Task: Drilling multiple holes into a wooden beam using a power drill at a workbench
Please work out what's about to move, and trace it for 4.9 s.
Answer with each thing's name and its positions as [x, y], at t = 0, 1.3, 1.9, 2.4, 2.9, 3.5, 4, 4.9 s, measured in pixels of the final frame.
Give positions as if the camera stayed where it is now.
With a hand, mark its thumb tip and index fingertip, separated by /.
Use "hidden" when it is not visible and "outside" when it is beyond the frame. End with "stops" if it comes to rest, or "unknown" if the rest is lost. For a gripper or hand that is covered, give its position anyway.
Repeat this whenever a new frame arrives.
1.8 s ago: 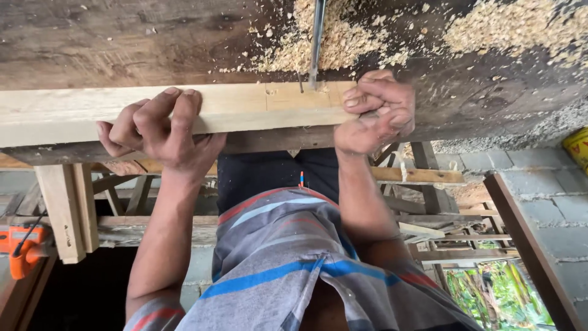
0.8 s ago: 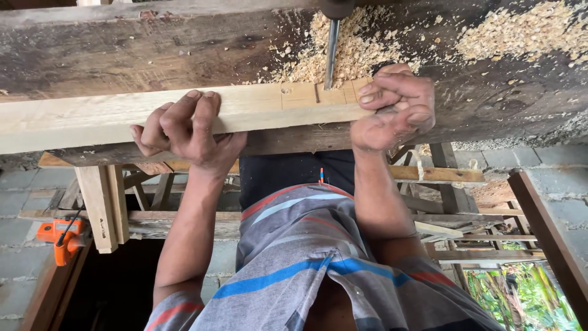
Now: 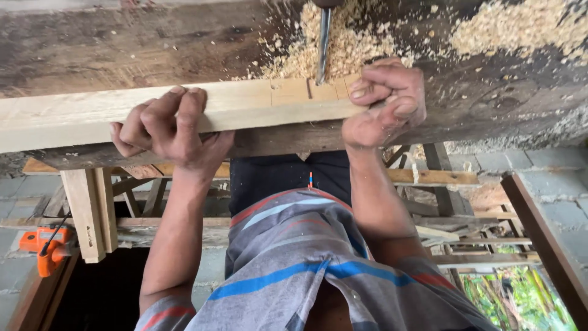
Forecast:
pale wooden beam: [191, 109] [200, 122] [203, 117] [202, 114] [197, 108] [201, 113] [199, 105] [193, 101]
left hand: [223, 109]/[200, 98] [236, 120]/[231, 109] [234, 118]/[239, 103] [223, 118]/[230, 101] [222, 113]/[231, 94] [224, 94]/[233, 95] [233, 89]/[236, 89] [244, 87]/[235, 78]
right hand: [406, 104]/[373, 77] [428, 115]/[379, 108] [432, 105]/[409, 85] [431, 107]/[406, 89] [437, 96]/[406, 76] [389, 111]/[371, 90] [380, 75]/[379, 89] [383, 71]/[378, 84]

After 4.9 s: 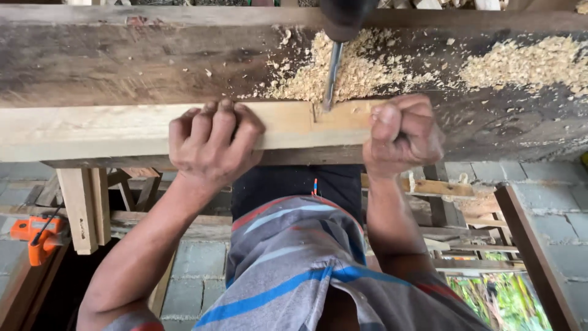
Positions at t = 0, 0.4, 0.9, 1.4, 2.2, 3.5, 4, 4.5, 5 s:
pale wooden beam: [197, 129] [204, 129] [206, 129] [208, 129] [204, 128] [194, 127] [210, 133] [210, 127] [204, 120]
left hand: [249, 118]/[240, 108] [248, 116]/[244, 108] [252, 120]/[248, 108] [245, 115]/[246, 108] [259, 118]/[254, 105] [248, 113]/[248, 102] [244, 121]/[245, 114] [242, 120]/[242, 109] [233, 115]/[234, 103]
right hand: [391, 108]/[384, 119] [395, 108]/[388, 119] [399, 111]/[391, 122] [396, 104]/[386, 115] [407, 104]/[399, 116] [395, 103]/[390, 114] [402, 140]/[377, 125] [413, 132]/[377, 123] [416, 126]/[379, 118]

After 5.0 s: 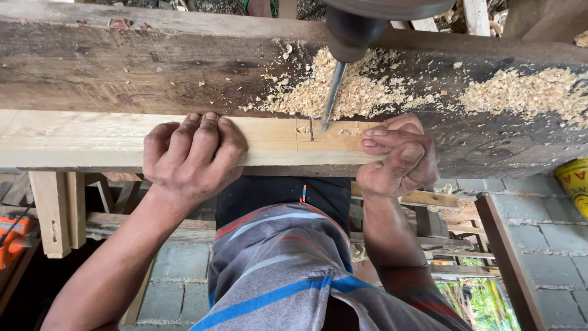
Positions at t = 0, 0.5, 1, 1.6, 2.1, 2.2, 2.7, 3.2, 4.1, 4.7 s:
left hand: [224, 135]/[226, 122] [217, 125]/[223, 119] [219, 130]/[224, 134] [219, 122]/[227, 123] [229, 121]/[230, 116] [231, 125]/[234, 119] [235, 122]/[233, 111] [232, 118]/[233, 114] [227, 126]/[229, 122] [217, 121]/[218, 111]
right hand: [415, 156]/[376, 143] [418, 150]/[380, 135] [404, 156]/[383, 147] [414, 149]/[393, 137] [406, 166]/[383, 146] [411, 160]/[384, 141] [424, 151]/[396, 132] [426, 155]/[385, 136] [408, 154]/[378, 146] [412, 144]/[378, 137]

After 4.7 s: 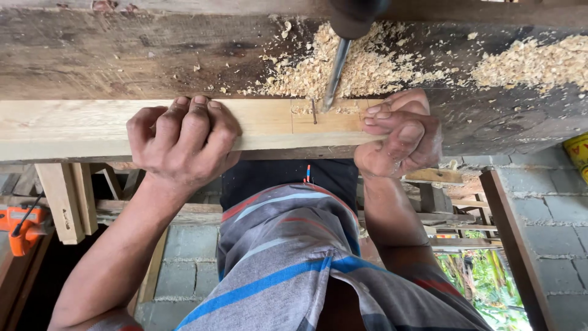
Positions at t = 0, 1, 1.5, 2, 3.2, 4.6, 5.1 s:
pale wooden beam: [187, 127] [183, 133] [182, 130] [189, 126] [191, 130] [184, 130] [176, 131]
left hand: [216, 114]/[216, 103] [227, 118]/[223, 110] [220, 110]/[219, 104] [224, 105]/[226, 102] [219, 114]/[221, 107] [196, 102]/[206, 107] [204, 107]/[216, 111]
right hand: [417, 132]/[381, 124] [401, 128]/[378, 127] [413, 121]/[386, 117] [416, 122]/[388, 118] [396, 136]/[373, 134] [401, 120]/[383, 117] [409, 126]/[386, 127]

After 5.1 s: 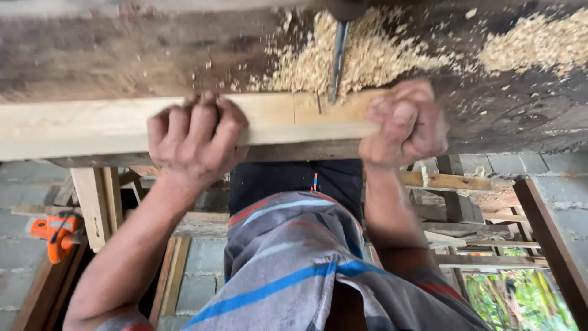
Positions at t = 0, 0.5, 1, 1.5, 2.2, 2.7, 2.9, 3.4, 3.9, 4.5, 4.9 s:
pale wooden beam: [188, 123] [199, 117] [196, 124] [195, 116] [194, 123] [188, 124] [184, 116] [197, 106] [189, 101] [162, 113] [212, 116]
left hand: [214, 103]/[225, 106] [224, 99]/[229, 95] [218, 106]/[220, 106] [216, 100]/[218, 100] [206, 105]/[216, 109] [203, 105]/[214, 110] [198, 96]/[211, 102] [210, 91]/[219, 93] [205, 87]/[216, 88] [184, 95]/[197, 112] [260, 108]/[252, 102]
right hand: [407, 110]/[387, 116] [415, 107]/[392, 109] [399, 117]/[377, 119] [403, 108]/[381, 108] [399, 111]/[375, 117] [390, 113]/[370, 119] [395, 98]/[378, 102] [404, 96]/[383, 102] [407, 86]/[403, 83] [362, 82]/[365, 83] [431, 86]/[433, 102]

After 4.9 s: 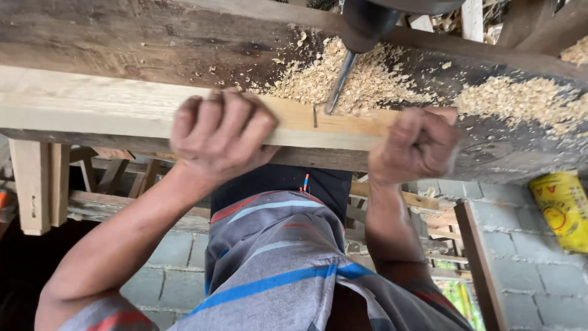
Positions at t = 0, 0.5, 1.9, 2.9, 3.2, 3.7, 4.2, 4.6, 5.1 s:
pale wooden beam: [210, 115] [232, 111] [237, 120] [191, 102] [188, 106] [244, 118] [187, 108] [194, 108] [227, 107]
left hand: [258, 114]/[251, 108] [276, 107]/[278, 101] [269, 120]/[278, 103] [201, 106]/[218, 89] [211, 101]/[218, 93] [282, 115]/[282, 102] [220, 98]/[227, 94] [216, 107]/[223, 92] [264, 103]/[267, 94]
right hand: [414, 123]/[411, 135] [447, 164]/[471, 106] [478, 197]/[516, 108] [409, 201]/[434, 90] [417, 201]/[445, 98] [448, 170]/[541, 105] [414, 199]/[458, 90] [413, 206]/[471, 93] [461, 203]/[526, 92]

